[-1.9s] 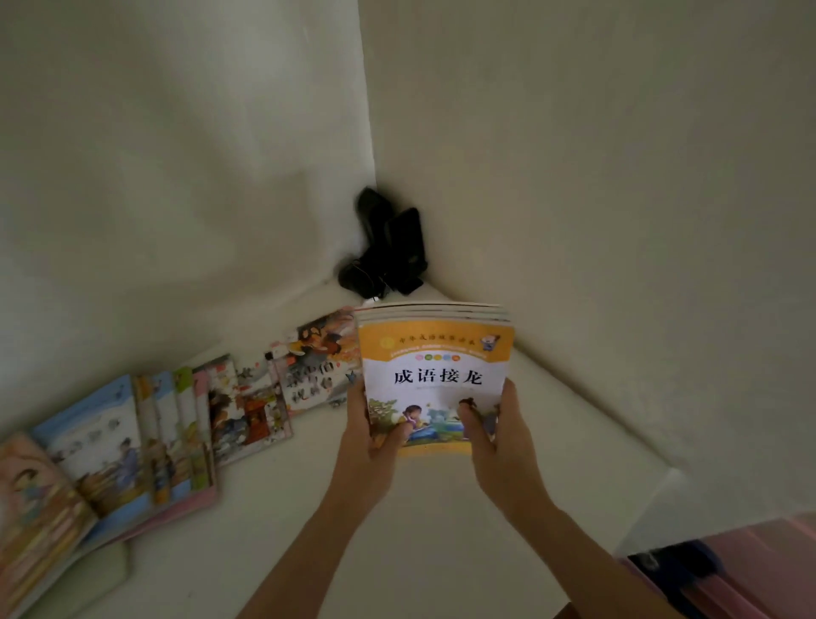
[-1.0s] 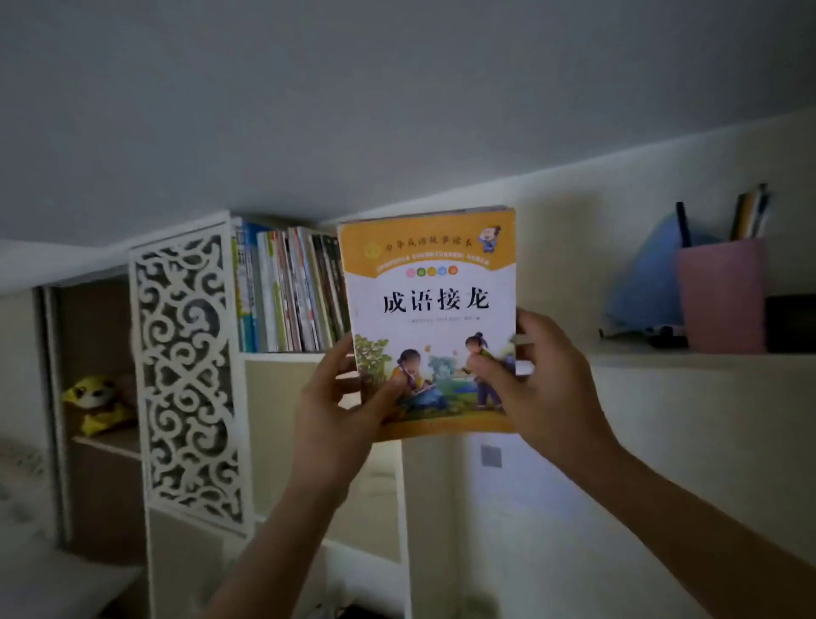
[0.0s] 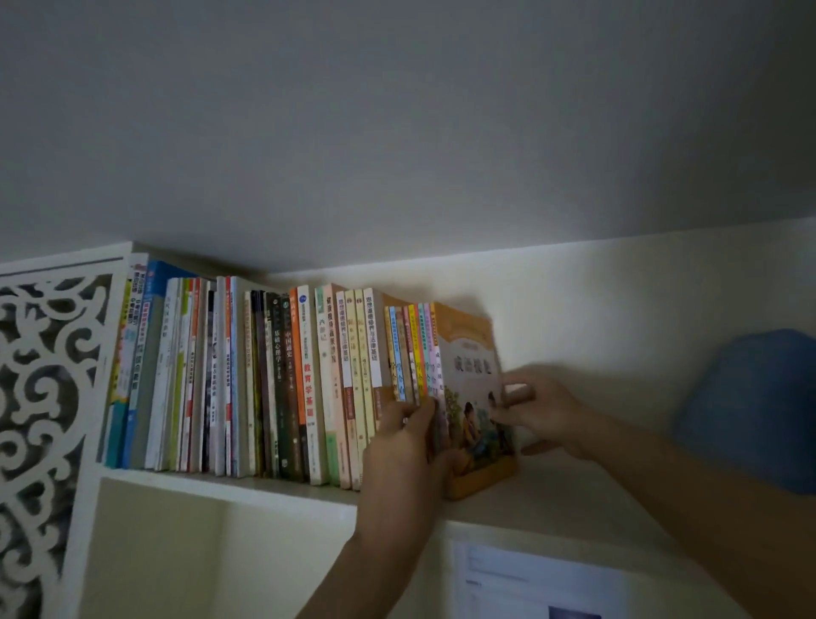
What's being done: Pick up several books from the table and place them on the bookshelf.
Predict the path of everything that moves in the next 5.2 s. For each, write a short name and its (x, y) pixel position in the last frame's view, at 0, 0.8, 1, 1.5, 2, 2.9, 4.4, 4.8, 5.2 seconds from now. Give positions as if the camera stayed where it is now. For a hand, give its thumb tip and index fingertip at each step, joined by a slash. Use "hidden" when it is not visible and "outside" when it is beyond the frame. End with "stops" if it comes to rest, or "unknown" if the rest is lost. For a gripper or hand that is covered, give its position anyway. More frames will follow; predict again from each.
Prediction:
left hand: (461, 447)/(442, 393) (438, 465)/(434, 407) (434, 469)/(436, 428) outside outside outside unknown
right hand: (483, 410)/(487, 390) (446, 487)/(464, 389) (443, 483)/(451, 427) outside outside outside unknown

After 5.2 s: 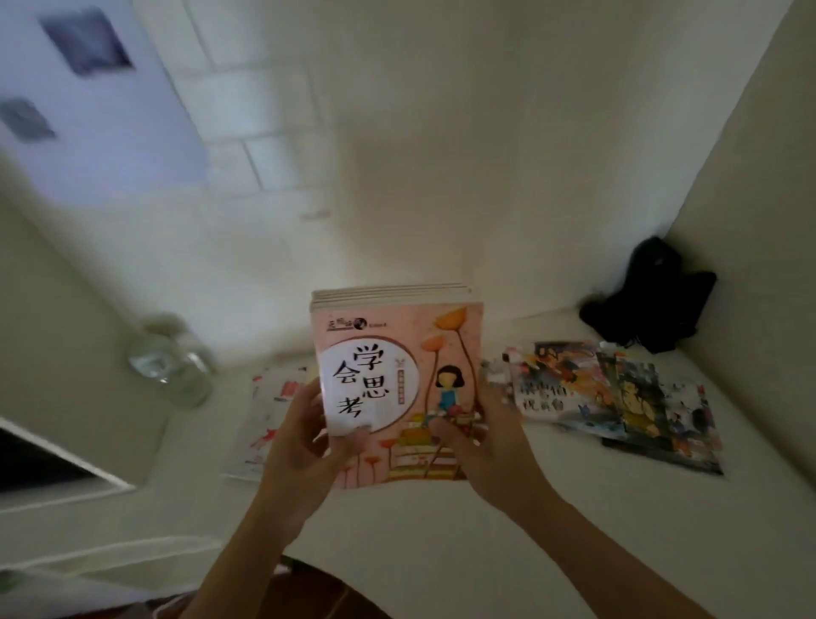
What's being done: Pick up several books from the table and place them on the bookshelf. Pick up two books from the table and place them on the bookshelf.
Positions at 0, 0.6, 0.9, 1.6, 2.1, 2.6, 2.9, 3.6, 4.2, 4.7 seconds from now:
pair of books, cream and white with red deer: (274, 419) (274, 419) (274, 419) (274, 419) (274, 419) (274, 419) (274, 419) (337, 427) (323, 439) (368, 436)

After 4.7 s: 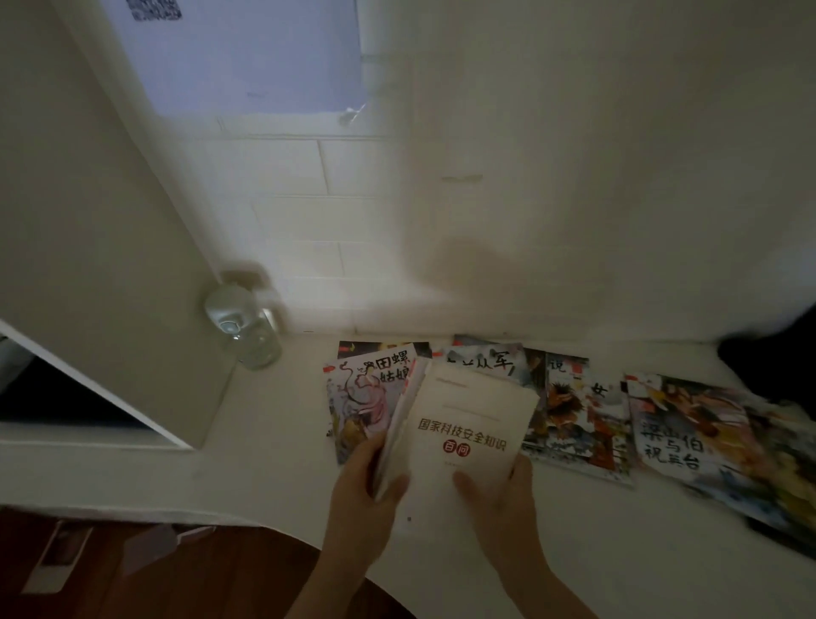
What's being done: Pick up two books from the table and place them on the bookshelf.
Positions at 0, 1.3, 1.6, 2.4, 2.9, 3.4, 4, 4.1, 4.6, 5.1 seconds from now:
pair of books, cream and white with red deer: (453, 449) (488, 480) (487, 501) (461, 501) (323, 329) hidden hidden hidden hidden hidden
left hand: (405, 477)/(393, 435) (440, 489)/(434, 472) (440, 494)/(436, 487) (445, 521)/(409, 475) (270, 396)/(209, 272) unknown
right hand: (455, 474)/(488, 447) (533, 495)/(539, 463) (539, 499)/(538, 479) (487, 495)/(493, 473) (369, 359)/(411, 241) unknown

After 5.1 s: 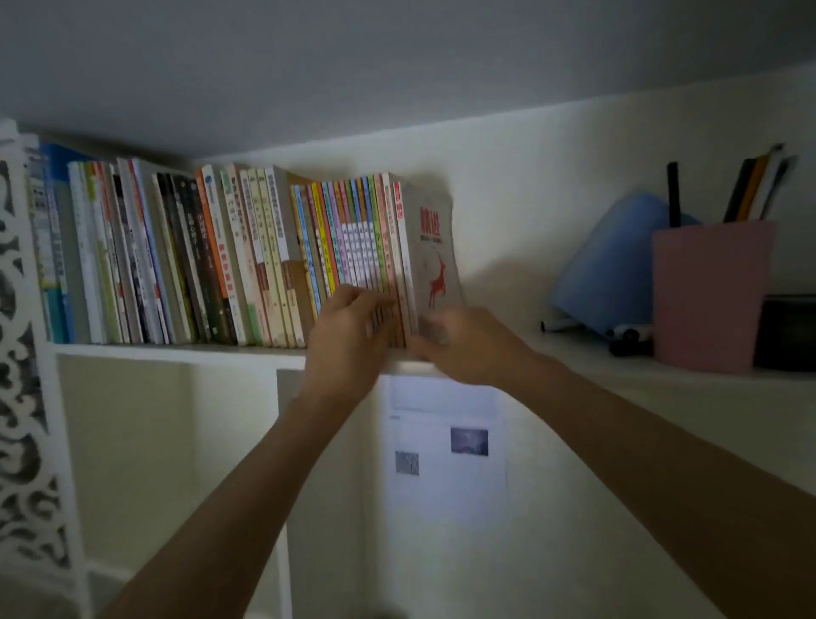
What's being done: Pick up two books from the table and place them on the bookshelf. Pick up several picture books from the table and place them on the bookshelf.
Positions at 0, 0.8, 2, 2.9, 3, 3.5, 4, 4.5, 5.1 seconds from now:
left hand: (388, 318)/(389, 288) outside outside outside outside outside outside outside outside
right hand: (406, 335)/(412, 330) outside outside outside outside outside outside outside outside

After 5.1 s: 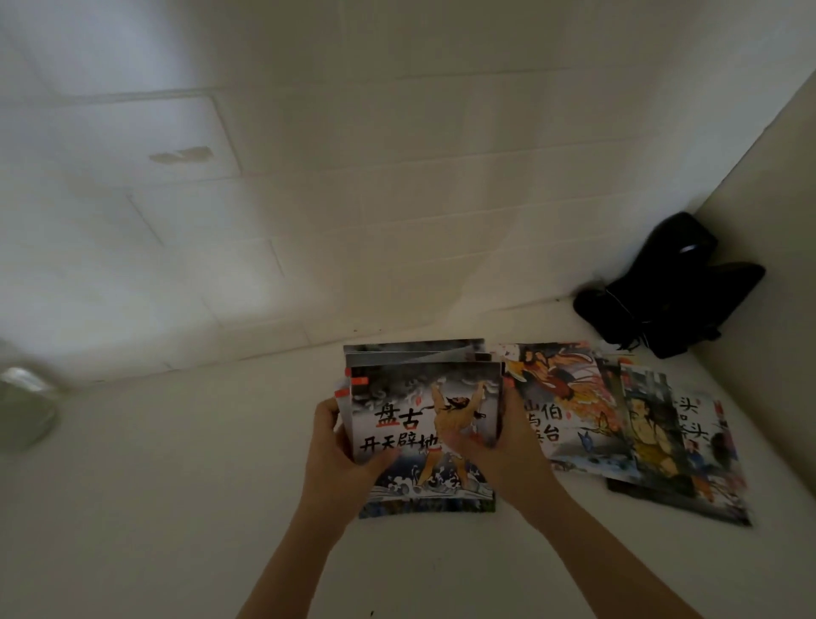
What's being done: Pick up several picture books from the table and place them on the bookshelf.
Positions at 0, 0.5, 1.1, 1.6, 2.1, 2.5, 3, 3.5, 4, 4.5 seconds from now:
stack of picture books with dark giant cover: (423, 430) (438, 510) (441, 561) (449, 544) (451, 521) (136, 493) hidden hidden hidden hidden
left hand: (395, 455)/(361, 407) (418, 546)/(373, 460) (379, 546)/(367, 445) (368, 472)/(402, 466) (390, 538)/(380, 492) (2, 599)/outside unknown
right hand: (440, 433)/(470, 385) (446, 549)/(485, 500) (531, 560)/(511, 515) (521, 488)/(511, 495) (484, 559)/(502, 534) (311, 564)/(415, 367) unknown

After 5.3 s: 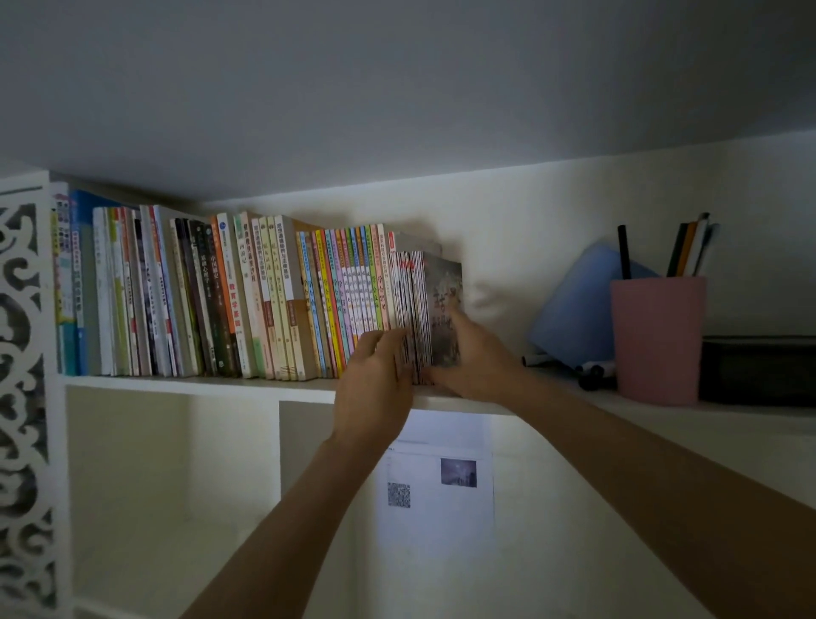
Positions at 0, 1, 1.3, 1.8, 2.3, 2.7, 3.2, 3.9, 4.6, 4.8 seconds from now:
left hand: (404, 362)/(404, 321) outside outside outside outside outside outside outside outside outside
right hand: (414, 371)/(435, 299) outside outside outside outside outside outside outside outside outside

